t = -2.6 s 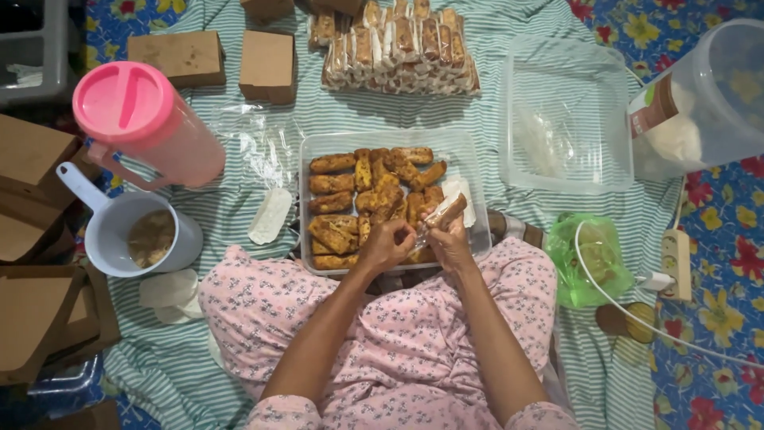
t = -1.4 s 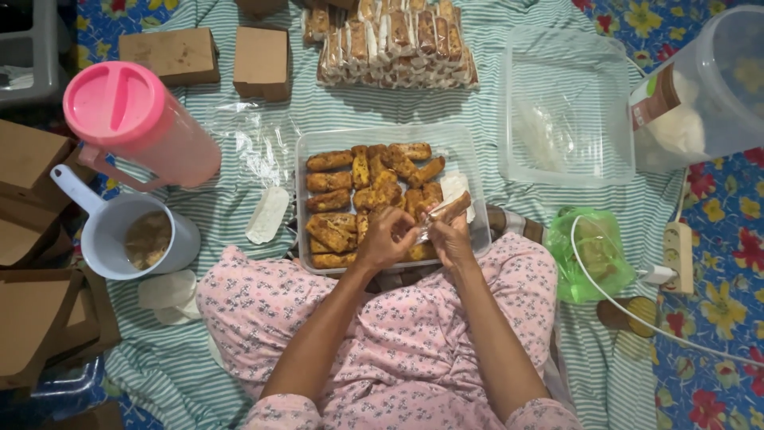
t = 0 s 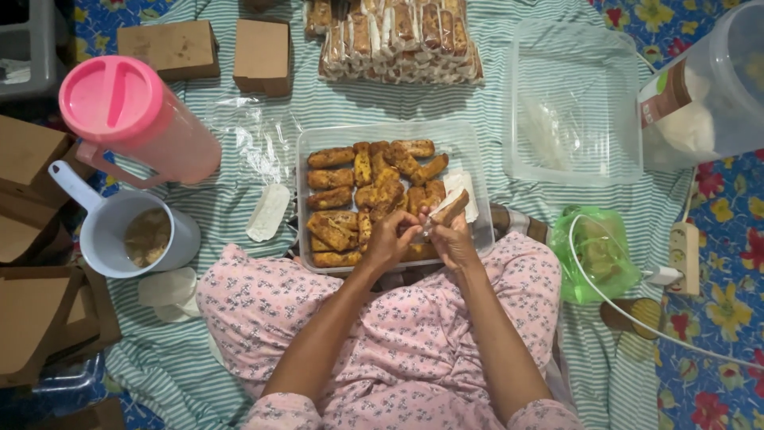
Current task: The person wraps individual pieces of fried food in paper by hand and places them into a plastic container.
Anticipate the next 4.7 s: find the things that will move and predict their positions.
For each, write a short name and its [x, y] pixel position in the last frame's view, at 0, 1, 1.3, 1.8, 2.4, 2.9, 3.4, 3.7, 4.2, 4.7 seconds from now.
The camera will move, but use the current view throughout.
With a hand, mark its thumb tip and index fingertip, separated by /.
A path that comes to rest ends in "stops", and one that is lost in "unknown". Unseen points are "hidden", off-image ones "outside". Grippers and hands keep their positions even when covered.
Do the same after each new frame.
fried snack in paper and clear wrapper: [448, 209] [436, 207] [438, 206] [433, 209] [427, 204] [418, 207] stops
left hand: [423, 230]/[418, 225] [416, 227]/[412, 227] [424, 225]/[413, 227] [413, 229]/[417, 222] [418, 229]/[412, 206] [416, 230]/[406, 207] [408, 226]/[406, 207] stops
right hand: [427, 232]/[450, 206] [443, 199]/[429, 205] [445, 198]/[431, 204] [435, 203]/[425, 206] [419, 216]/[425, 196] [422, 214]/[417, 207] [412, 219]/[417, 201] stops

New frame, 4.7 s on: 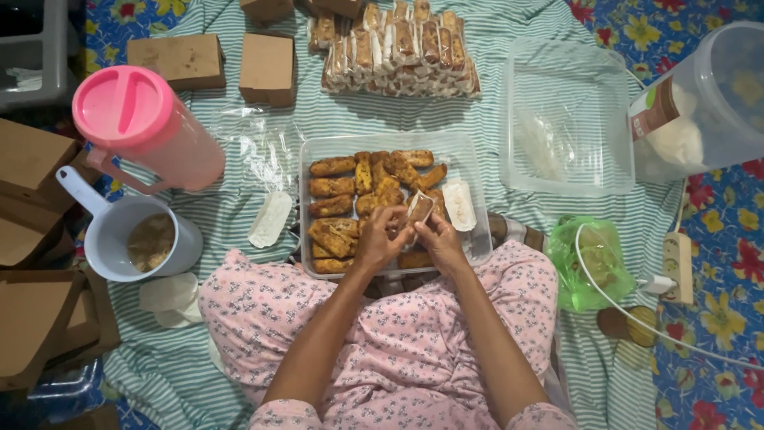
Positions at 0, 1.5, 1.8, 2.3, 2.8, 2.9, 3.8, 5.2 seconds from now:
fried snack in paper and clear wrapper: [418, 211] [419, 210] [418, 211] [415, 212] [394, 195] [388, 177] [349, 53] hidden
left hand: [411, 232]/[405, 210] [414, 237]/[408, 216] [412, 234]/[398, 211] [411, 232]/[403, 218] [392, 206]/[382, 198] [383, 189]/[374, 182] [367, 64]/[364, 69] [349, 198]/[354, 181]
right hand: [414, 224]/[418, 208] [415, 222]/[421, 206] [413, 224]/[423, 205] [413, 225]/[433, 199] [420, 235]/[421, 219] [420, 237]/[420, 221] [424, 246]/[420, 238] [422, 238]/[423, 238]

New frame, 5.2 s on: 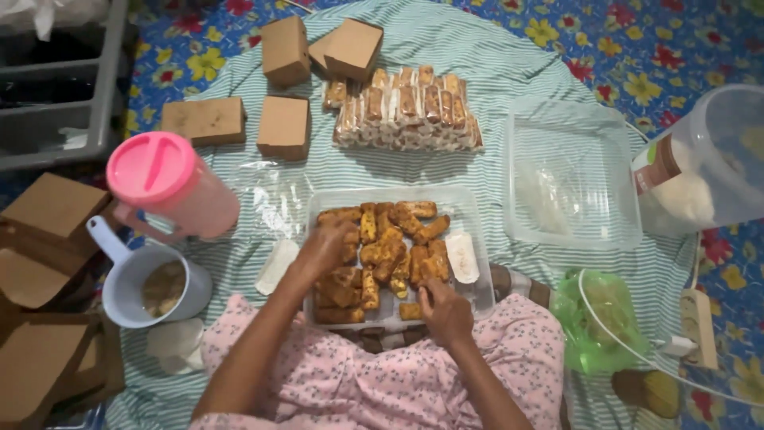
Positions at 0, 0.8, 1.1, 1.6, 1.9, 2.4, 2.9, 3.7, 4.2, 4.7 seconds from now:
left hand: [351, 248]/[357, 231] [337, 245]/[337, 230] [358, 250]/[351, 235] [360, 240]/[362, 256] [367, 263]/[365, 259] [370, 257]/[362, 261] [360, 262]/[368, 247] [370, 261]/[362, 257] [370, 256]/[364, 258] [374, 257]/[367, 261]
right hand: [422, 291]/[424, 291] [420, 297]/[420, 292] [420, 292]/[420, 288] [417, 292]/[419, 290] [421, 290]/[424, 288] [422, 290]/[421, 288] [421, 292]/[420, 288] [419, 292]/[419, 289] [451, 281]/[450, 270] [471, 277]/[474, 274]

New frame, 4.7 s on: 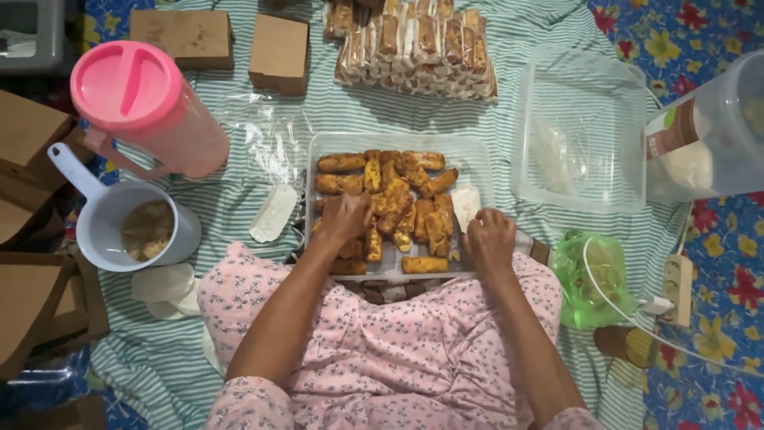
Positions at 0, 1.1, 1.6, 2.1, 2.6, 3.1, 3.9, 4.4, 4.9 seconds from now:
white paper liner: [466, 207] [410, 207] [370, 171] [374, 171] [367, 174] stops
left hand: [371, 208]/[364, 212] [398, 220]/[396, 211] [351, 175]/[353, 163] [353, 175]/[353, 168] [396, 200]/[400, 188] [436, 227]/[438, 219] [427, 230]/[440, 220] [430, 226]/[443, 219] [431, 222]/[435, 223]
right hand: [468, 234]/[472, 231] [397, 242]/[408, 230] [464, 234]/[464, 222] [450, 240]/[463, 225] [434, 251]/[465, 212] [432, 257]/[453, 242] stops

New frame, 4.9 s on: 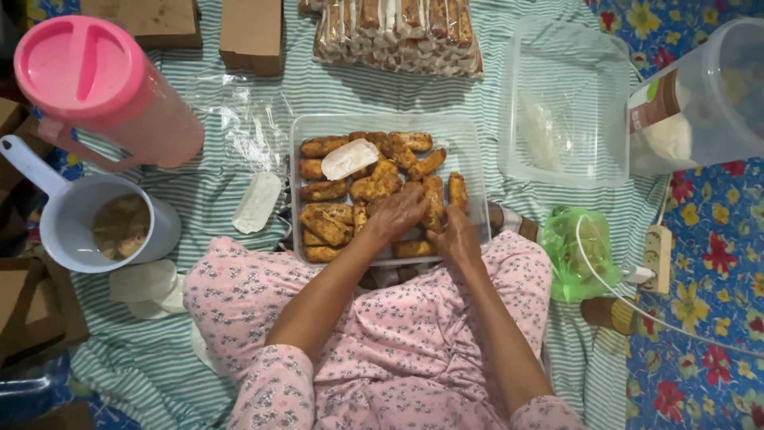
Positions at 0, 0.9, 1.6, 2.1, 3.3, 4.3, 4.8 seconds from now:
golden fried food piece: hidden hidden [423, 200] [389, 170] [353, 153] [361, 154] [363, 153]
left hand: [418, 203]/[422, 204] [418, 208]/[425, 203] [419, 208]/[425, 203] [374, 185]/[381, 173] [349, 174]/[345, 159] [347, 173]/[346, 160] [355, 170]/[359, 157]
right hand: [426, 237]/[440, 223] [424, 238]/[443, 221] [431, 230]/[443, 214] [404, 195]/[405, 170] [376, 173]/[356, 139] [378, 158]/[369, 145] [376, 153]/[369, 144]

